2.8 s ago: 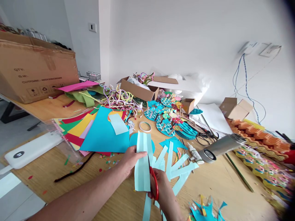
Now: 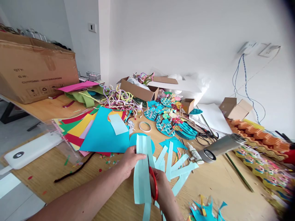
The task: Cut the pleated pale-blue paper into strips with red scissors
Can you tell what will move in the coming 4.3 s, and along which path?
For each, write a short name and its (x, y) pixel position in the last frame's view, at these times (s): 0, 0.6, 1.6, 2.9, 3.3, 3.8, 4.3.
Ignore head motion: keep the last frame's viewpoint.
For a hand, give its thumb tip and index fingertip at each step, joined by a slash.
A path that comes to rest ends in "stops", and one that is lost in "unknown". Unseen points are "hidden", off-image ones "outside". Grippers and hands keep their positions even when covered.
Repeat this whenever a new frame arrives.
pleated pale-blue paper: (143, 168) (143, 169) (143, 171) (143, 176) (143, 176) (144, 177) (142, 179)

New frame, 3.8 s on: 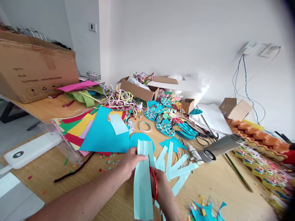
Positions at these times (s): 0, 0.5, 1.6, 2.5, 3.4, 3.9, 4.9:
right hand: (143, 169)/(139, 179) (141, 172)/(140, 181) (140, 173)/(140, 179) (143, 171)/(140, 179) (141, 175)/(145, 183) (141, 173)/(142, 182) (141, 172)/(143, 181)

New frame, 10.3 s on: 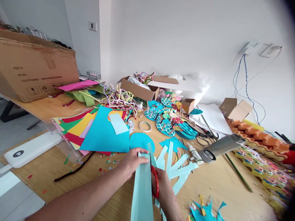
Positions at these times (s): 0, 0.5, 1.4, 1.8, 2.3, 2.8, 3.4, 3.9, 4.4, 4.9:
red-handled scissors: (155, 176) (155, 176) (164, 171) (155, 176) (149, 180) (149, 180) (151, 179) stops
pleated pale-blue paper: (143, 185) (143, 180) (147, 151) (136, 136) (135, 136) (136, 136) (138, 136) (139, 135) stops
left hand: (151, 161)/(149, 153) (141, 143)/(137, 139) (153, 158)/(154, 156) (139, 139)/(141, 140) (139, 139)/(140, 140) (139, 139)/(140, 142) (146, 148)/(143, 145) (147, 150)/(144, 146) (146, 151)/(144, 146) (146, 153)/(145, 146)
right hand: (145, 170)/(148, 180) (145, 169)/(150, 178) (155, 160)/(158, 174) (146, 164)/(145, 177) (140, 170)/(142, 187) (140, 170)/(144, 187) (142, 168)/(143, 182) stops

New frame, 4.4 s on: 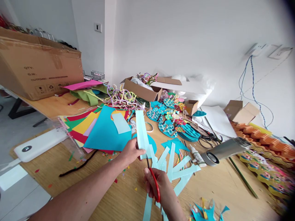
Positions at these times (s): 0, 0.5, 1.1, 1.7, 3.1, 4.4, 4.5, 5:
pleated pale-blue paper: (142, 135) (142, 135) (144, 136) (145, 137) (146, 138) (145, 141) stops

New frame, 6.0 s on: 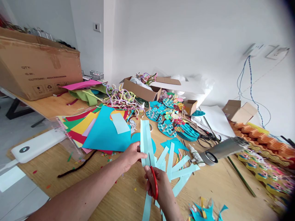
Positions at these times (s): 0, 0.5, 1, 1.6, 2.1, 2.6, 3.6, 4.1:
pleated pale-blue paper: (147, 144) (145, 144) (147, 146) (147, 146) (146, 147) (147, 149) stops

